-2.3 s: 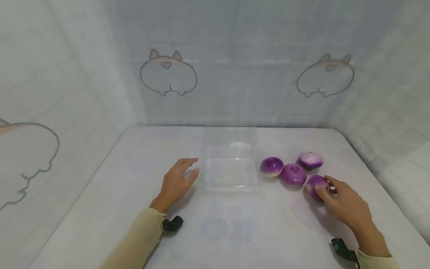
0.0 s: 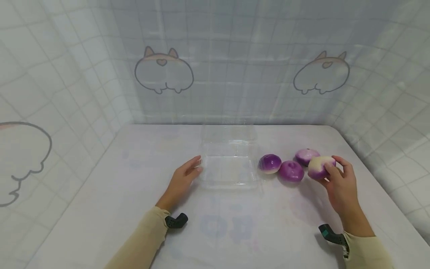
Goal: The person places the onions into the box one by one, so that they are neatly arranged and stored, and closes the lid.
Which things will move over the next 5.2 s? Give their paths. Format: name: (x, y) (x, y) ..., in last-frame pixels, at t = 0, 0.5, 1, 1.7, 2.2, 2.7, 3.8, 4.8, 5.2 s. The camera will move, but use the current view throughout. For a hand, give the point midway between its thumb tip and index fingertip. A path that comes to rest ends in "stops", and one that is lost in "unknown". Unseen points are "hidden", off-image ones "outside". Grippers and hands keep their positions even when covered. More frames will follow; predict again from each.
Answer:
cream and purple onion: (321, 167) (305, 153) (287, 147) (276, 149) (264, 148) (258, 148) (247, 147) (226, 151) (222, 151)
right hand: (326, 161) (309, 146) (292, 141) (275, 142) (262, 143) (256, 143) (244, 142) (222, 148) (218, 149)

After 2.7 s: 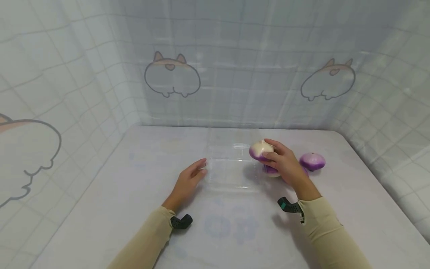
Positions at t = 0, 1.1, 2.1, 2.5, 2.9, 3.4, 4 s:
cream and purple onion: (261, 151) (251, 150) (230, 154) (226, 154) (224, 154) (221, 157) (220, 161)
right hand: (259, 147) (247, 145) (225, 151) (222, 151) (220, 152) (216, 150) (215, 155)

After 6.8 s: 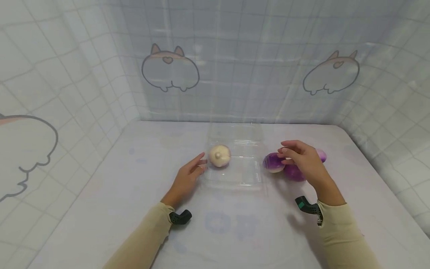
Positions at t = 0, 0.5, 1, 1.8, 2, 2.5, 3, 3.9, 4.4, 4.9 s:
round purple onion: (294, 172) (294, 172) (294, 172) (294, 172) (294, 172) (294, 172) (295, 171) (297, 169) (300, 166) (300, 165)
right hand: (277, 147) (298, 152) (308, 154) (308, 162) (308, 163) (303, 166) (299, 167) (299, 166) (302, 163) (302, 161)

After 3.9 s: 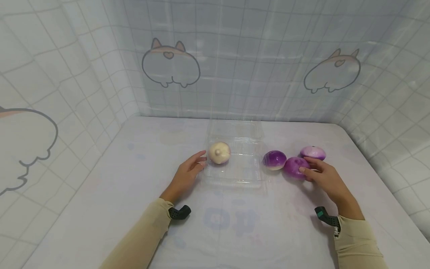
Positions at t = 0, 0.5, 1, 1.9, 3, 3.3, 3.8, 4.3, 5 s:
round purple onion: (297, 167) (299, 164) (300, 163) (301, 160) (301, 159) (299, 158) (300, 158) (299, 157) (292, 153)
right hand: (299, 164) (301, 161) (302, 159) (302, 156) (302, 153) (301, 153) (301, 152) (300, 152) (293, 148)

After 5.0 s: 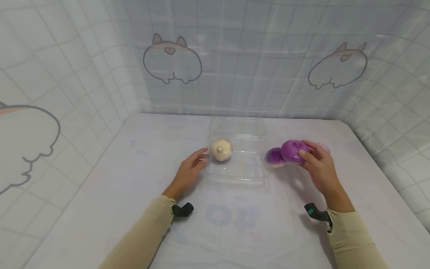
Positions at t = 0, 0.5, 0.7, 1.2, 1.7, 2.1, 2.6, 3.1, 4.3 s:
round purple onion: (295, 151) (287, 147) (284, 146) (275, 145) (263, 144) (255, 144) (248, 146) (239, 149) (229, 161)
right hand: (297, 146) (290, 141) (288, 139) (277, 138) (262, 138) (255, 139) (247, 140) (238, 144) (226, 157)

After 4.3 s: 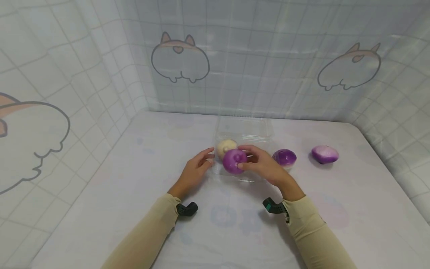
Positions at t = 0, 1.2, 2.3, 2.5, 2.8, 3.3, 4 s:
round purple onion: (235, 161) (229, 165) stops
right hand: (232, 158) (231, 162) (229, 163) (232, 160) (240, 153) (267, 145) (292, 145)

